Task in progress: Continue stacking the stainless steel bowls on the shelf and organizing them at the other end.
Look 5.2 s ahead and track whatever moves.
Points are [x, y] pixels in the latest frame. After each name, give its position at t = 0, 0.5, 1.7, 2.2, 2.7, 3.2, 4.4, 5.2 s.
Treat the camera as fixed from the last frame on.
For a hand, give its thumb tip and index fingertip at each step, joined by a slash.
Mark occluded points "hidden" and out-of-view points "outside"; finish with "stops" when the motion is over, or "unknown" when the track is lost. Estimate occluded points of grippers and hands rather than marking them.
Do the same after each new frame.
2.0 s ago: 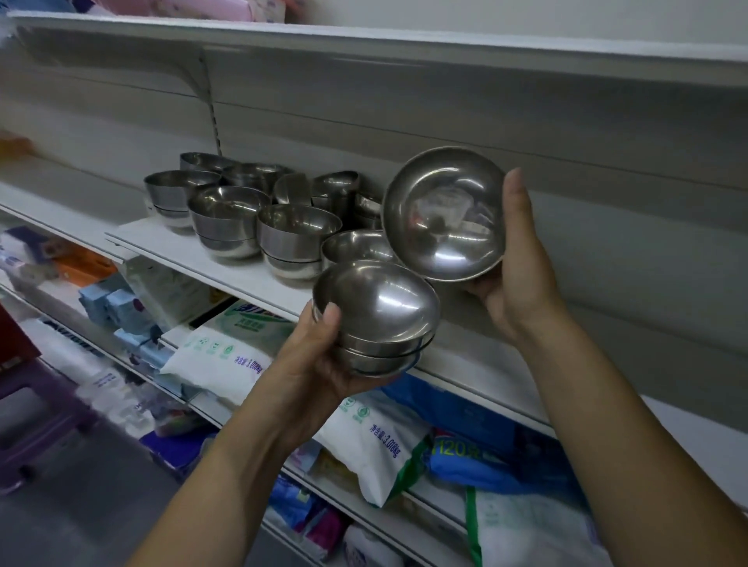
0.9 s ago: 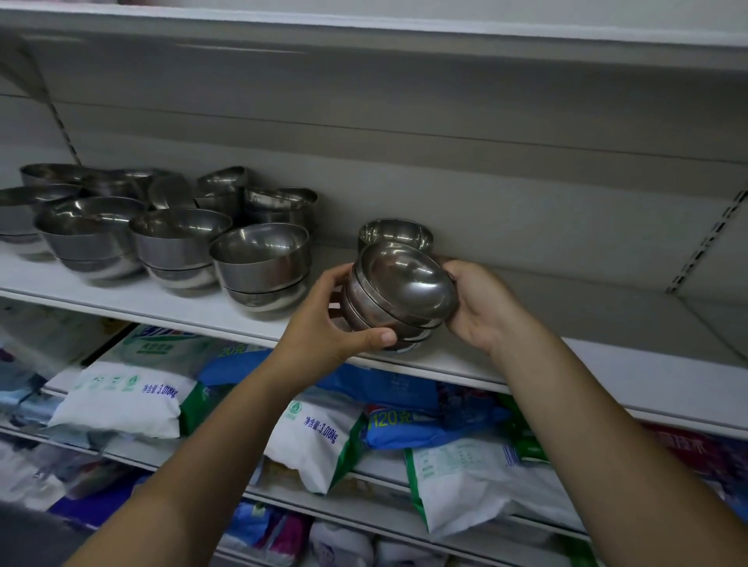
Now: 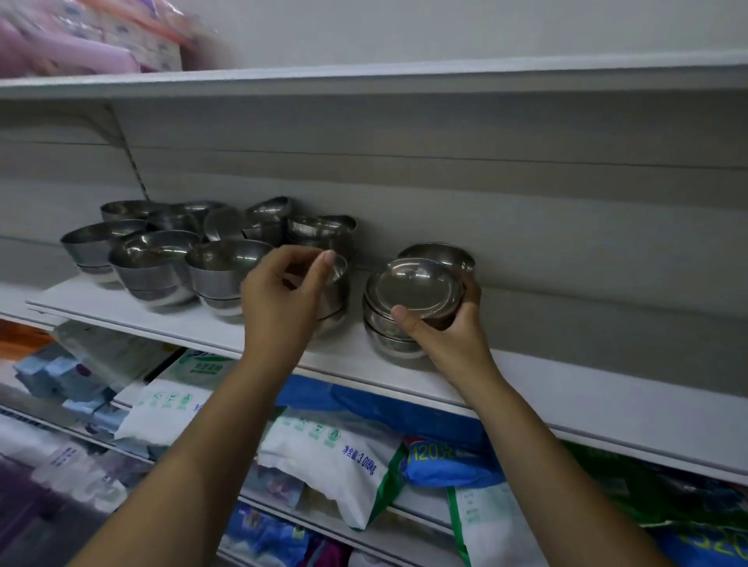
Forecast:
shallow steel bowl: [413, 292] [396, 281] [386, 291] [388, 298] [377, 291] [375, 294] [378, 300] [381, 302]
nested pair of shallow steel bowls: [400, 336] [378, 321] [372, 322] [376, 319] [362, 313] [360, 314] [366, 321] [369, 320]
shallow steel bowl: [323, 227] [325, 229] [413, 251] [418, 278] [416, 272] [415, 273] [415, 292] [412, 293]
shallow steel bowl: [269, 213] [269, 213] [269, 213] [269, 213] [273, 210] [276, 207] [398, 259] [403, 258]
left hand: [330, 256]/[328, 258] [318, 225]/[310, 219] [364, 258]/[372, 254] [357, 266]/[365, 265] [294, 200]/[270, 212] [264, 211]/[259, 218] [358, 255]/[367, 250] [361, 270]/[362, 255]
right hand: [393, 316]/[439, 270] [375, 302]/[426, 259] [375, 291]/[421, 272] [371, 297]/[429, 266] [358, 291]/[423, 258] [356, 292]/[423, 260] [362, 285]/[432, 264] [361, 298]/[432, 286]

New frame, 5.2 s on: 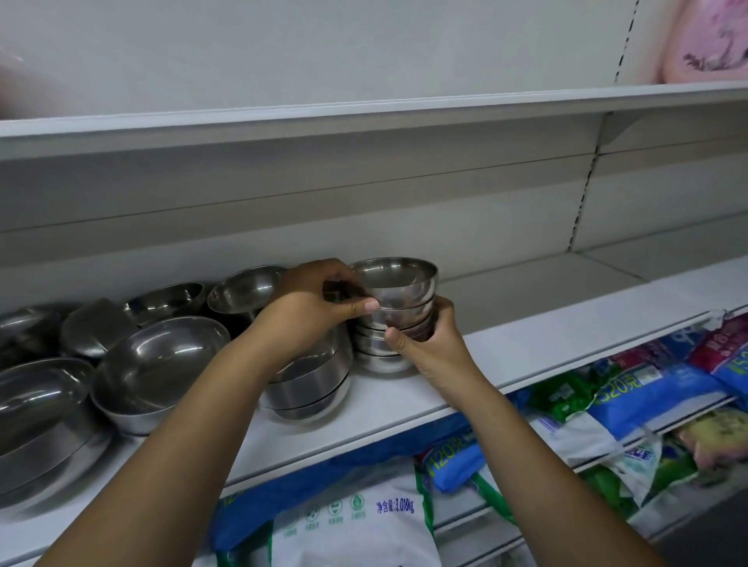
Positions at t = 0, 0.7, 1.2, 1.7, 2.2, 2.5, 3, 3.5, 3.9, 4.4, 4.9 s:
shallow steel bowl: [387, 332] [396, 325] [544, 315] outside outside outside outside outside outside outside outside
nested pair of shallow steel bowls: [383, 355] [392, 345] [533, 337] outside outside outside outside outside outside outside outside
shallow steel bowl: [393, 314] [399, 306] [552, 296] outside outside outside outside outside outside outside outside
shallow steel bowl: [393, 282] [399, 271] [578, 252] outside outside outside outside outside outside outside outside
left hand: [378, 305]/[366, 291] [383, 299]/[369, 278] [551, 282]/[525, 249] outside outside outside outside outside outside outside outside
right hand: [383, 334]/[416, 299] [376, 349]/[420, 288] [523, 339]/[561, 279] outside outside outside outside outside outside outside outside

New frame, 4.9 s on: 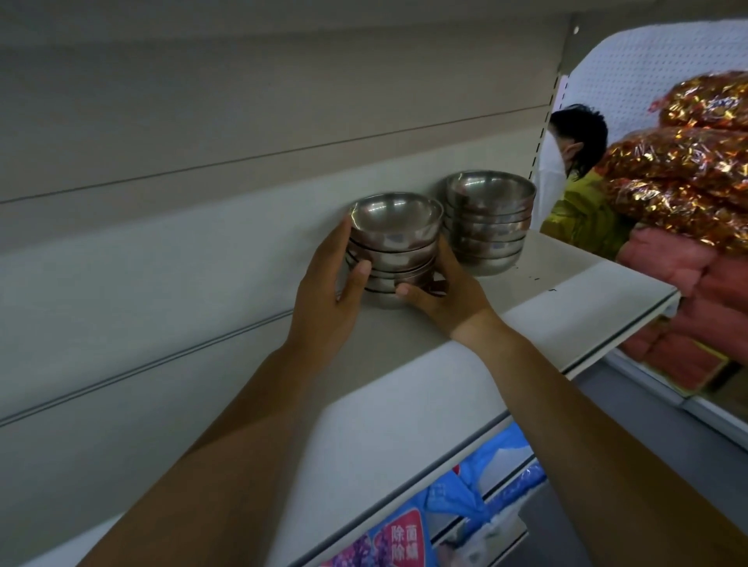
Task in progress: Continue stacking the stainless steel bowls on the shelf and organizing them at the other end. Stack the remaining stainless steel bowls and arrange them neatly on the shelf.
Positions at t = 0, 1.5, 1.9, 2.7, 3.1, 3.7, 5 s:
left hand: [362, 261]/[342, 217] [364, 232]/[361, 220] [361, 236]/[359, 218] [137, 431]/[119, 347] unknown
right hand: [396, 287]/[429, 228] [404, 262]/[422, 231] [407, 265]/[426, 233] [301, 405]/[354, 328] outside unknown

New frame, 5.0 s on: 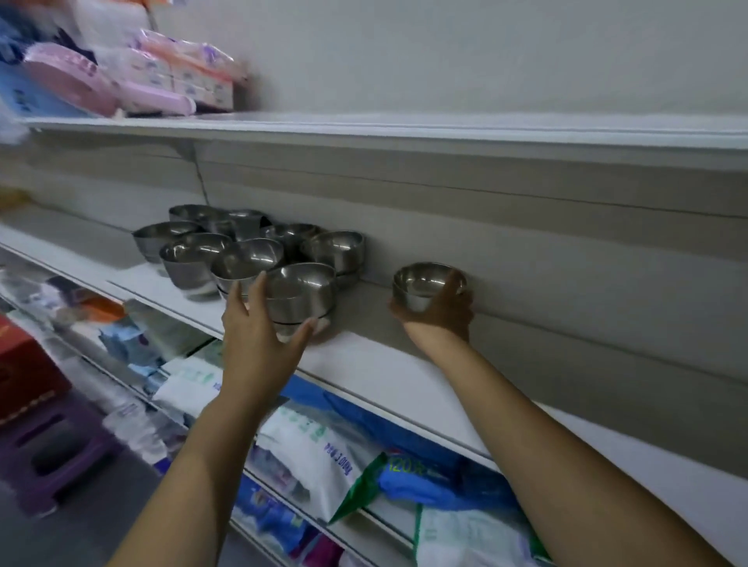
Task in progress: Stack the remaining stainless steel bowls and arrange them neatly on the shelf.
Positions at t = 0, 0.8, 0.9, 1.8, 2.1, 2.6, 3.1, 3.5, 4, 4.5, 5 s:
deep straight-sided steel bowl: [428, 289] [365, 250] [340, 236] [219, 243] [214, 248] [200, 237] [269, 255] [306, 283] [325, 297] [311, 309] [306, 317]
deep straight-sided steel bowl: [298, 291] [306, 288] [305, 289] [301, 300] [304, 301] [299, 291] [356, 314] [377, 348] [382, 354] [377, 354] [375, 355]
deep straight-sided steel bowl: [247, 265] [247, 265] [247, 265] [247, 265] [247, 265] [239, 253] [266, 228] [306, 237] [380, 260] [402, 286] [400, 287]
shallow steel bowl: [302, 329] [301, 325] [300, 323] [293, 306] stops
left hand: [313, 321]/[264, 275] [326, 312]/[272, 280] [327, 311]/[273, 278] [261, 300]/[268, 291] [245, 292]/[221, 271] [245, 282]/[228, 270] [263, 258]/[250, 243] [293, 269]/[289, 250] [359, 288]/[359, 258] [369, 305]/[367, 271] [370, 304]/[362, 255]
right hand: [388, 297]/[454, 270] [380, 269]/[424, 257] [368, 259]/[412, 244] [272, 306]/[356, 247] [277, 303]/[349, 256] [272, 290]/[343, 251] [330, 310]/[417, 287] [346, 343]/[443, 311] [363, 351]/[444, 300] stops

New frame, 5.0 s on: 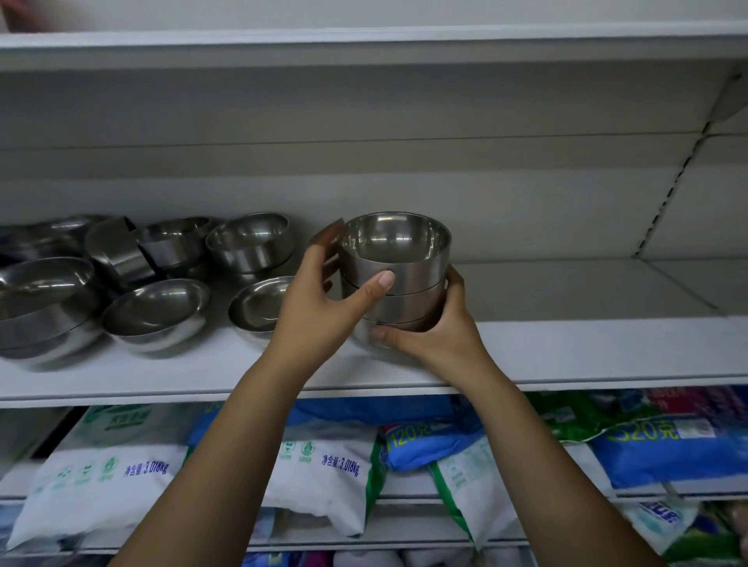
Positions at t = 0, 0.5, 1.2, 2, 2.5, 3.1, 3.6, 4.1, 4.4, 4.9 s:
deep straight-sided steel bowl: [395, 304] [435, 323] outside outside outside outside outside outside outside outside
deep straight-sided steel bowl: [393, 333] [426, 351] outside outside outside outside outside outside stops
deep straight-sided steel bowl: [395, 251] [442, 263] outside outside outside outside outside outside stops
left hand: [390, 276]/[352, 224] [419, 288]/[405, 230] outside outside outside outside outside outside outside outside
right hand: [374, 332]/[432, 259] [411, 349]/[478, 269] outside outside outside outside outside outside outside outside

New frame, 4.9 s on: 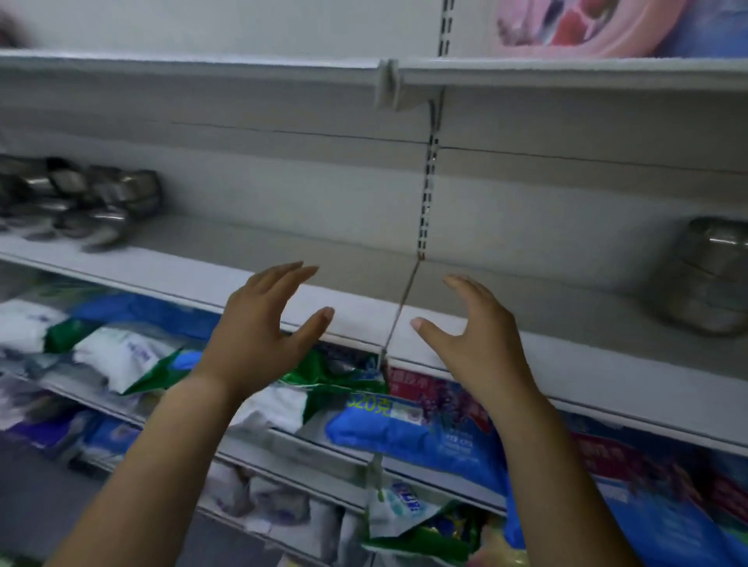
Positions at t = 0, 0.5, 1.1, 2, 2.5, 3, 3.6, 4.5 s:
shallow steel bowl: [93, 228] [93, 228] [93, 228] [82, 219] [52, 191] [41, 204] [37, 205] [44, 203]
left hand: [330, 312]/[317, 274] [149, 287]/[141, 255] [6, 251]/outside [25, 227]/[2, 200] [14, 222]/[1, 194] outside/[16, 204] outside outside
right hand: [416, 318]/[445, 274] [255, 286]/[281, 255] [94, 240]/[113, 218] [38, 228]/[103, 180] [4, 199]/[68, 167] [1, 217]/[49, 178] outside/[43, 175] outside/[59, 181]

